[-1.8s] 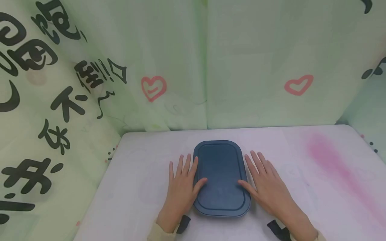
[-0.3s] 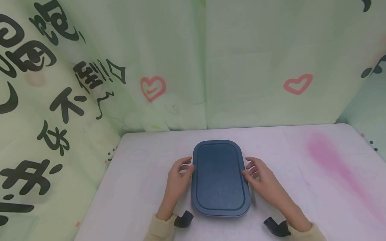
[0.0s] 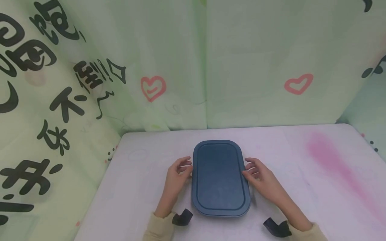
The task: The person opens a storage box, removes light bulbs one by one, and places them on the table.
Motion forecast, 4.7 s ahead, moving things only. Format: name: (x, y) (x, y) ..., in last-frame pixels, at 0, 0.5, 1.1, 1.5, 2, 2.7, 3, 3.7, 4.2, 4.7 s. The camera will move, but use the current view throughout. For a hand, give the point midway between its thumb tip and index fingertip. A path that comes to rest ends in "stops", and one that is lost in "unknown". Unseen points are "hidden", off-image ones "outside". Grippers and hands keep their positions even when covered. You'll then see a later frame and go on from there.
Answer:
blue box lid: (221, 177) (221, 177) (220, 177) (220, 177) (220, 177) (220, 177) (220, 177) (219, 176) (215, 175) (205, 175)
left hand: (196, 161) (196, 161) (197, 164) (197, 163) (196, 164) (197, 165) (196, 164) (195, 164) (192, 163) (184, 163)
right hand: (247, 164) (247, 164) (247, 165) (247, 165) (247, 166) (247, 165) (247, 165) (247, 164) (242, 163) (234, 163)

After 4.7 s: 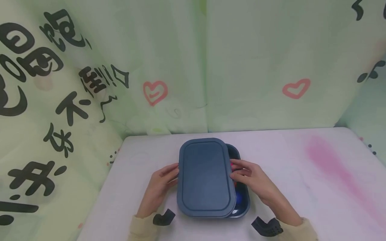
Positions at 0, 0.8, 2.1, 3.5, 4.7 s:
blue box lid: (206, 177) (191, 179) (164, 180) (154, 182) (155, 184)
left hand: (185, 165) (172, 168) (147, 171) (140, 175) (152, 168)
right hand: (234, 166) (219, 169) (193, 170) (178, 176) (186, 166)

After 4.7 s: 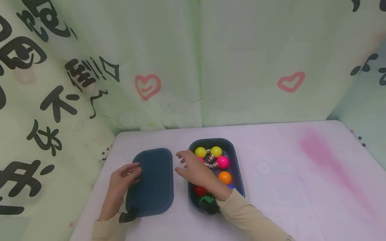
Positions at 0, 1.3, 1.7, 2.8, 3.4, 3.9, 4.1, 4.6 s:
left hand: (147, 165) (191, 166) (193, 167) stops
right hand: (182, 162) (208, 155) (208, 152) stops

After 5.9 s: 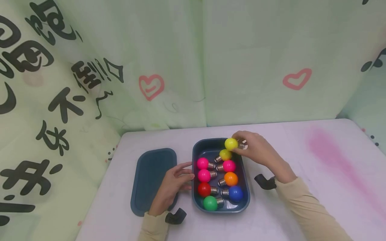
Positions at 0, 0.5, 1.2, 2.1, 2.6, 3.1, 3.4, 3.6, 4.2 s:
yellow light bulb: (232, 144) (241, 142) (246, 144) (249, 149) (250, 156) stops
right hand: (237, 146) (245, 143) (250, 144) (253, 149) (252, 148) (249, 147) (244, 147) (242, 147) (227, 149)

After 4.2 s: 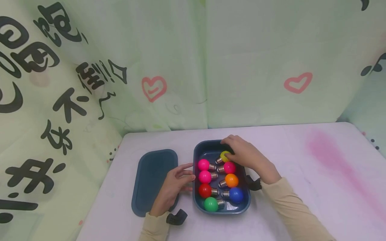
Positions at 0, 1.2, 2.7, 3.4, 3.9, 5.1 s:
pink light bulb: (204, 165) (204, 165) (218, 159) (236, 155) (250, 158) (255, 167)
right hand: (228, 150) (209, 160) (221, 160) (240, 156) (252, 161) (258, 170)

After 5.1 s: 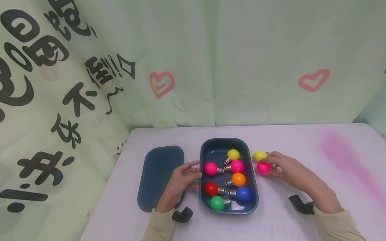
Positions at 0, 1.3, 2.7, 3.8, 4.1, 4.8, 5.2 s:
right hand: (267, 170) (258, 163) (223, 165) (214, 169) (214, 169) (215, 170) (221, 171)

